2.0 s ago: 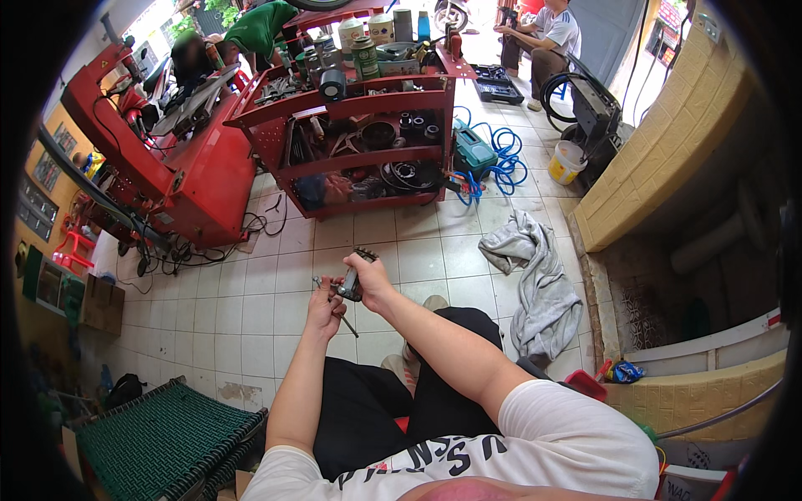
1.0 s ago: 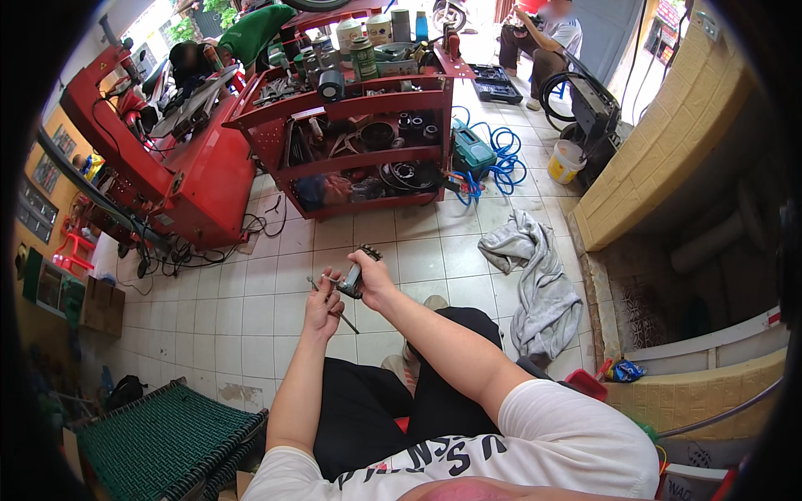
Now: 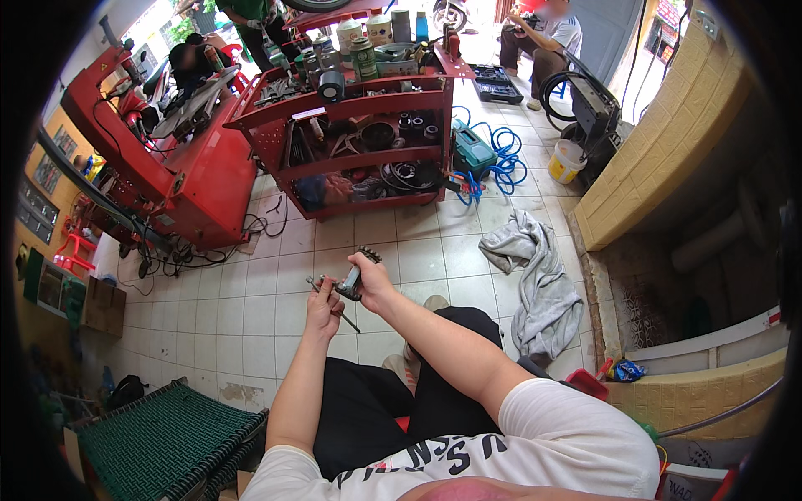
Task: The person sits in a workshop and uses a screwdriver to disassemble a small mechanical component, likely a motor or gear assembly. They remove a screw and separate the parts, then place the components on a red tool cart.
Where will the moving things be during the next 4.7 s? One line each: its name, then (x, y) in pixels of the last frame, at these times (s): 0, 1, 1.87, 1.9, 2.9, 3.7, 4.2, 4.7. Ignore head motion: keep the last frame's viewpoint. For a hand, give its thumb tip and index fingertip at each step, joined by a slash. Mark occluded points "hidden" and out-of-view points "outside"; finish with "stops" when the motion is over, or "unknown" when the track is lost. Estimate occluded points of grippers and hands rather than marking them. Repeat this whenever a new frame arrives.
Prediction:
long thin metal rod tool: (333, 306) (334, 308) (339, 310) (339, 310) (347, 314) (343, 316) (345, 315) (340, 309)
left hand: (324, 278)/(326, 281) (313, 276)/(326, 290) (324, 276)/(337, 278) (323, 277)/(336, 279) (342, 291)/(345, 289) (338, 284)/(336, 296) (334, 282)/(334, 294) (329, 278)/(334, 290)

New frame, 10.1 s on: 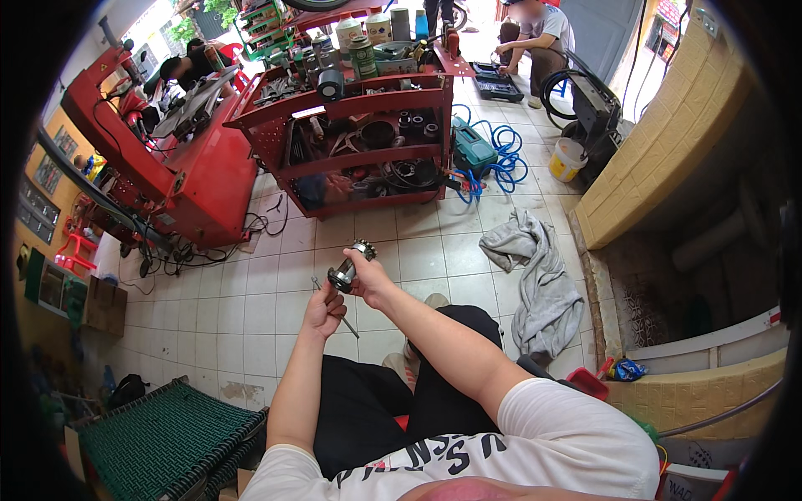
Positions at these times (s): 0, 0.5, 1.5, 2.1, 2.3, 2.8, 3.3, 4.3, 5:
right hand: (346, 250)/(348, 261) (345, 250)/(348, 262) (347, 249)/(348, 263) (349, 251)/(344, 265) (346, 256)/(338, 275) (349, 256)/(341, 269) stops

